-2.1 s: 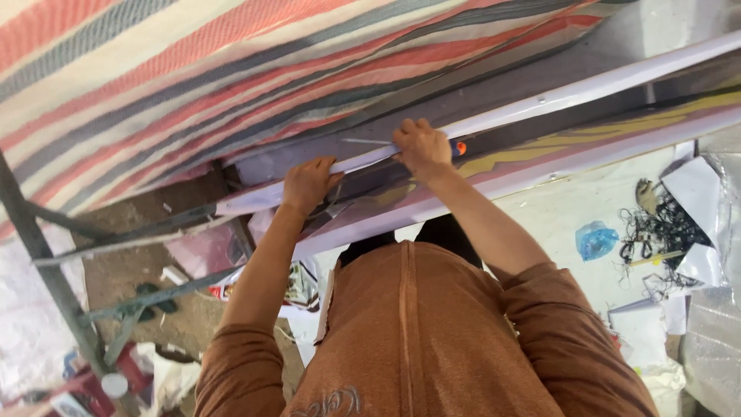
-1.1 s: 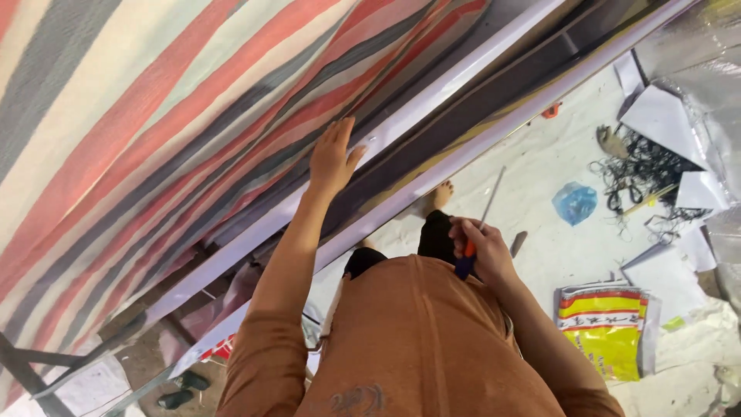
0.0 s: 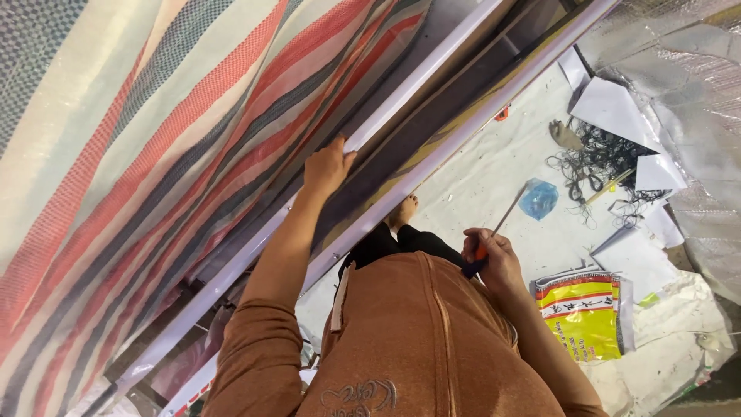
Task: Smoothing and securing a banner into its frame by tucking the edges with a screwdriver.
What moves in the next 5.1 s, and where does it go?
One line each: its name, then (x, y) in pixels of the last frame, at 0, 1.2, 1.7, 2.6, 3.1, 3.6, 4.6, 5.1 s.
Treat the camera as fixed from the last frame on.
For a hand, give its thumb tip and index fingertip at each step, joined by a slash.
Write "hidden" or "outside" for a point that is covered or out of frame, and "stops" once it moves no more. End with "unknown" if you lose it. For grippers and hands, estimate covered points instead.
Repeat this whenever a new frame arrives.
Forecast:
screwdriver with orange and blue handle: (493, 233) (460, 235) (518, 194) (581, 50) (462, 99) (360, 144) (341, 148) (365, 201)
left hand: (355, 154)/(342, 144) (356, 154)/(340, 148) (354, 156)/(337, 150) (385, 161)/(356, 143) (339, 211)/(327, 207) (299, 212)/(273, 199) (297, 210)/(282, 195) (306, 222)/(291, 202)
right hand: (482, 232)/(465, 232) (448, 252)/(450, 234) (489, 198)/(501, 198) (547, 67)/(553, 73) (454, 126)/(454, 120) (367, 156)/(371, 145) (354, 164)/(347, 143) (390, 216)/(374, 193)

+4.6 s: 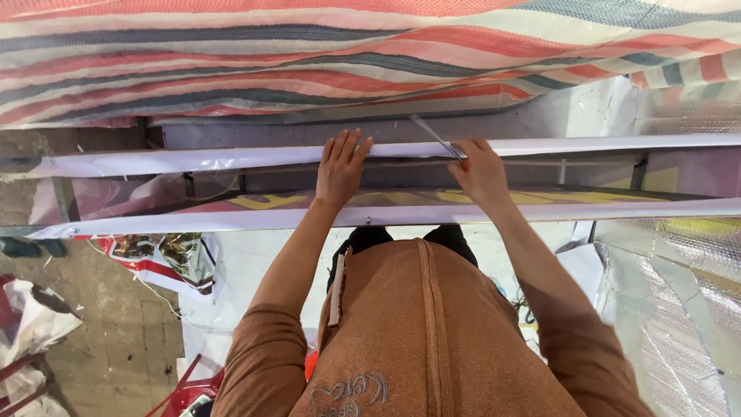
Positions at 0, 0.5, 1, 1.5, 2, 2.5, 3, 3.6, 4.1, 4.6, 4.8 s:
screwdriver with orange and blue handle: (449, 148) (443, 207) (411, 172) (406, 171) (404, 158) (399, 160) (387, 155) (370, 139) (374, 141) (371, 137) (371, 135)
left hand: (361, 161)/(370, 140) (356, 176)/(367, 152) (362, 173)/(368, 151) (362, 173)/(368, 150) (362, 172)/(365, 147) (363, 173)/(367, 148) (363, 172)/(369, 148) (359, 169)/(366, 148) stops
right hand: (448, 169)/(456, 149) (455, 235)/(456, 206) (425, 191)/(419, 174) (419, 188)/(415, 175) (419, 173)/(415, 162) (416, 175)/(416, 165) (404, 165)/(405, 159) (364, 144)/(383, 127) (387, 144)/(382, 131) (368, 155)/(372, 121) (367, 145)/(390, 126)

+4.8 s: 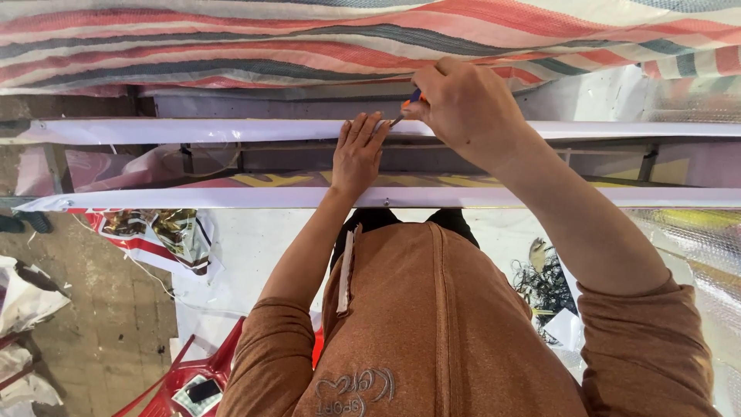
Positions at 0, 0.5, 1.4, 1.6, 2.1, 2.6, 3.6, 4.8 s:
screwdriver with orange and blue handle: (409, 104) (403, 113) (402, 111) (404, 114) (406, 121) (408, 121) (414, 121) (671, 224)
left hand: (376, 145)/(388, 124) (376, 130)/(396, 114) (378, 138)/(394, 113) (385, 138)/(389, 116) (389, 134)/(392, 119) (389, 135)/(391, 121) (391, 129)/(394, 117) (448, 144)/(447, 131)
right hand: (403, 116)/(431, 95) (394, 110)/(426, 94) (401, 125)/(425, 104) (403, 124)/(425, 112) (414, 128)/(422, 115) (423, 128)/(428, 117) (443, 116)/(432, 124) (629, 222)/(617, 214)

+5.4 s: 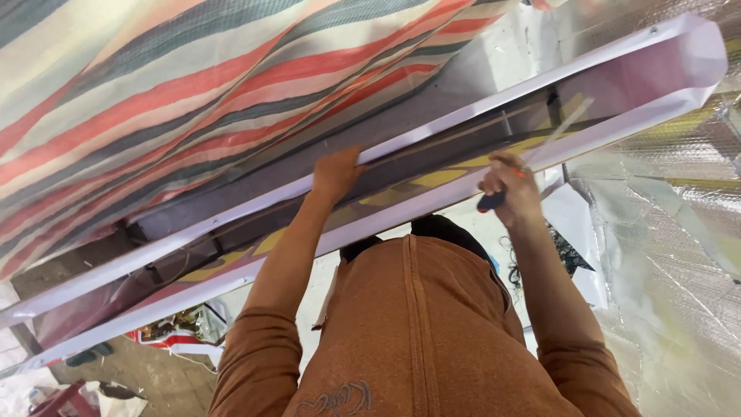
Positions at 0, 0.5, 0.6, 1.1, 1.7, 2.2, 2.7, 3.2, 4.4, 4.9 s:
screwdriver with orange and blue handle: (527, 162) (460, 131) (447, 129) (439, 133) (436, 125) (523, 148) (556, 254) (580, 243) (488, 199) (475, 199)
left hand: (364, 168)/(359, 154) (362, 171)/(356, 156) (363, 171)/(360, 153) (388, 162)/(381, 149) (391, 163)/(387, 141) (409, 230)/(408, 204) (400, 221)/(392, 202) (397, 208)/(383, 207) (433, 196)/(425, 201) (429, 198)/(425, 202)
right hand: (492, 166)/(491, 157) (466, 138)/(457, 113) (451, 137)/(443, 115) (445, 135)/(446, 124) (439, 142)/(449, 129) (506, 156)/(511, 130) (524, 260)/(530, 243) (550, 248)/(554, 231) (481, 193)/(479, 189) (459, 198)/(463, 185)

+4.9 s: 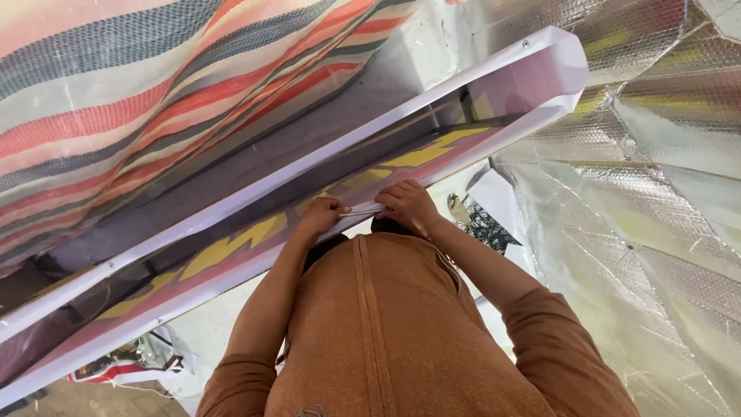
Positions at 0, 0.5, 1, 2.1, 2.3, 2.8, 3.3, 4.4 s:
left hand: (349, 209)/(346, 213) (351, 210)/(346, 212) (330, 235)/(324, 227) (266, 244)/(262, 237) (300, 257)/(287, 246) (309, 251)/(287, 250) (342, 254)/(331, 255) (292, 232)/(288, 236)

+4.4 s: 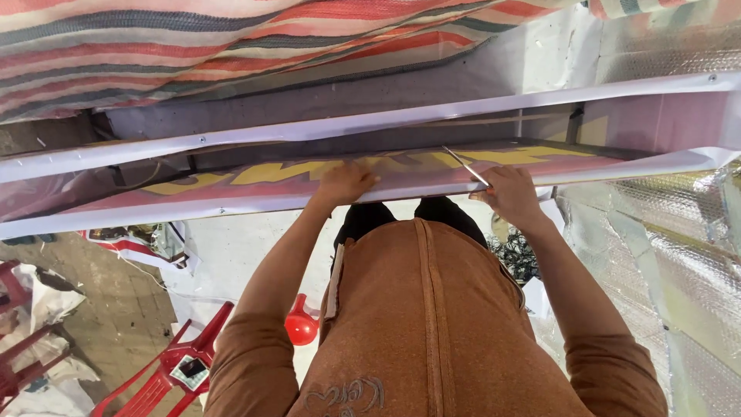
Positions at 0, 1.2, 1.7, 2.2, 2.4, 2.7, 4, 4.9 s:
screwdriver with orange and blue handle: (482, 181) (412, 187) (400, 188) (398, 188) (397, 190) (421, 199) (525, 190) (519, 171)
left hand: (379, 180)/(367, 183) (380, 180)/(376, 180) (375, 203)/(362, 195) (372, 196)/(372, 185) (373, 202)/(368, 190) (372, 208)/(359, 194) (475, 194)/(471, 183) (488, 186)/(464, 191)
right hand: (477, 197)/(480, 182) (407, 201)/(413, 186) (390, 202)/(402, 186) (392, 197)/(398, 189) (389, 196)/(396, 188) (408, 197)/(416, 182) (519, 191)/(521, 184) (503, 184)/(518, 184)

